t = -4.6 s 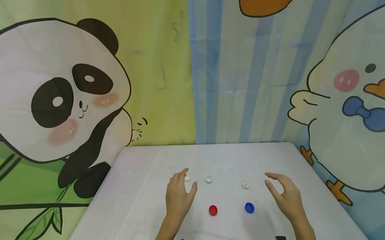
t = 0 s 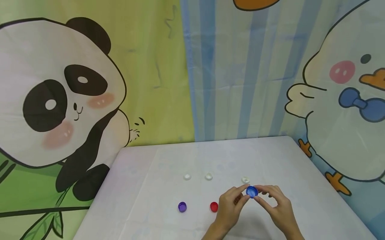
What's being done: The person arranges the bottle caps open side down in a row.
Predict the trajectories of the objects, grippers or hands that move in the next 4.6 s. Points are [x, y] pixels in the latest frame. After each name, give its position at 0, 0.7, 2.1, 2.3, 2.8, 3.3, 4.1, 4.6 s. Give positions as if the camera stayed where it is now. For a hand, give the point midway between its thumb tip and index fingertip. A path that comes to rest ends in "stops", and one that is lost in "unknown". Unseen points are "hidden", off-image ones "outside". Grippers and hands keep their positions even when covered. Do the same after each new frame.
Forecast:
blue bottle cap: [252, 192] [251, 194] [247, 195] [247, 195] [247, 195] [245, 194] [246, 195] [249, 200]
left hand: [248, 193] [246, 194] [242, 196] [242, 197] [243, 197] [242, 196] [242, 197] [244, 201]
right hand: [255, 193] [253, 195] [249, 197] stops

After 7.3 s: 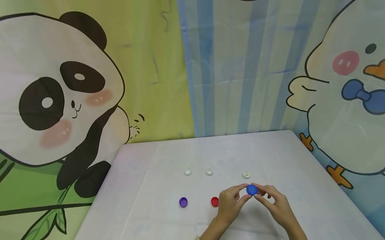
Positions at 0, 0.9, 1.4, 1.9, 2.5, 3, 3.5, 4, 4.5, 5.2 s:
blue bottle cap: [252, 190] [252, 198] stops
left hand: [249, 191] [250, 199] [250, 201] [250, 201] [246, 203] [225, 189] [209, 191] [210, 199] [211, 202] [211, 204]
right hand: [254, 192] [253, 200] [253, 202] [254, 202] [257, 203] [251, 194] [227, 196] [218, 199] [216, 202] [215, 204]

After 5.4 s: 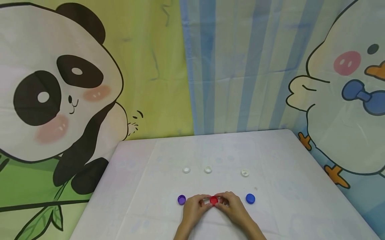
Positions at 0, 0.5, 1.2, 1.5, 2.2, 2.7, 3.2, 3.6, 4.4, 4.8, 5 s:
red bottle cap: [214, 201] [215, 195] [217, 190] [218, 190] [218, 190] [218, 191] [216, 188] [213, 184] [219, 195] stops
left hand: [210, 202] [211, 197] [212, 191] [213, 191] [212, 190] [214, 193] [213, 191] [210, 188] [215, 198] stops
right hand: [213, 202] [214, 197] [218, 192] [219, 192] [219, 193] [219, 193] [219, 191] [218, 192] [221, 195] stops

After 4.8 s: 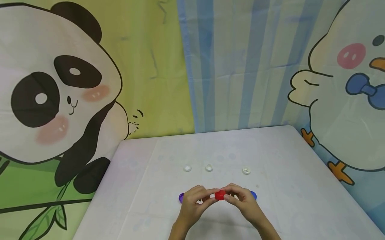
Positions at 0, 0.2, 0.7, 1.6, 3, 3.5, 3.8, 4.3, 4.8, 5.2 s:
left hand: [216, 197] [216, 197] [217, 195] [213, 193] [214, 200] [214, 201] [214, 201] [211, 200] [199, 197] [182, 192]
right hand: [221, 195] [221, 195] [220, 194] [217, 192] [216, 201] [216, 201] [216, 202] [217, 200] [213, 193] [201, 190]

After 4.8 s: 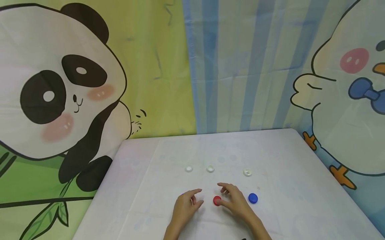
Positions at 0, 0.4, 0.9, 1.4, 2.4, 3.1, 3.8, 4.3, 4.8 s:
purple bottle cap: [184, 198] [184, 198] [184, 198] [184, 198] [185, 200] [193, 195] [205, 185] stops
left hand: [201, 197] [184, 192] [176, 195] [180, 200] [182, 203] [189, 196] [201, 188] stops
right hand: [215, 194] [203, 191] [190, 194] [186, 199] [184, 202] [192, 196] [206, 187] stops

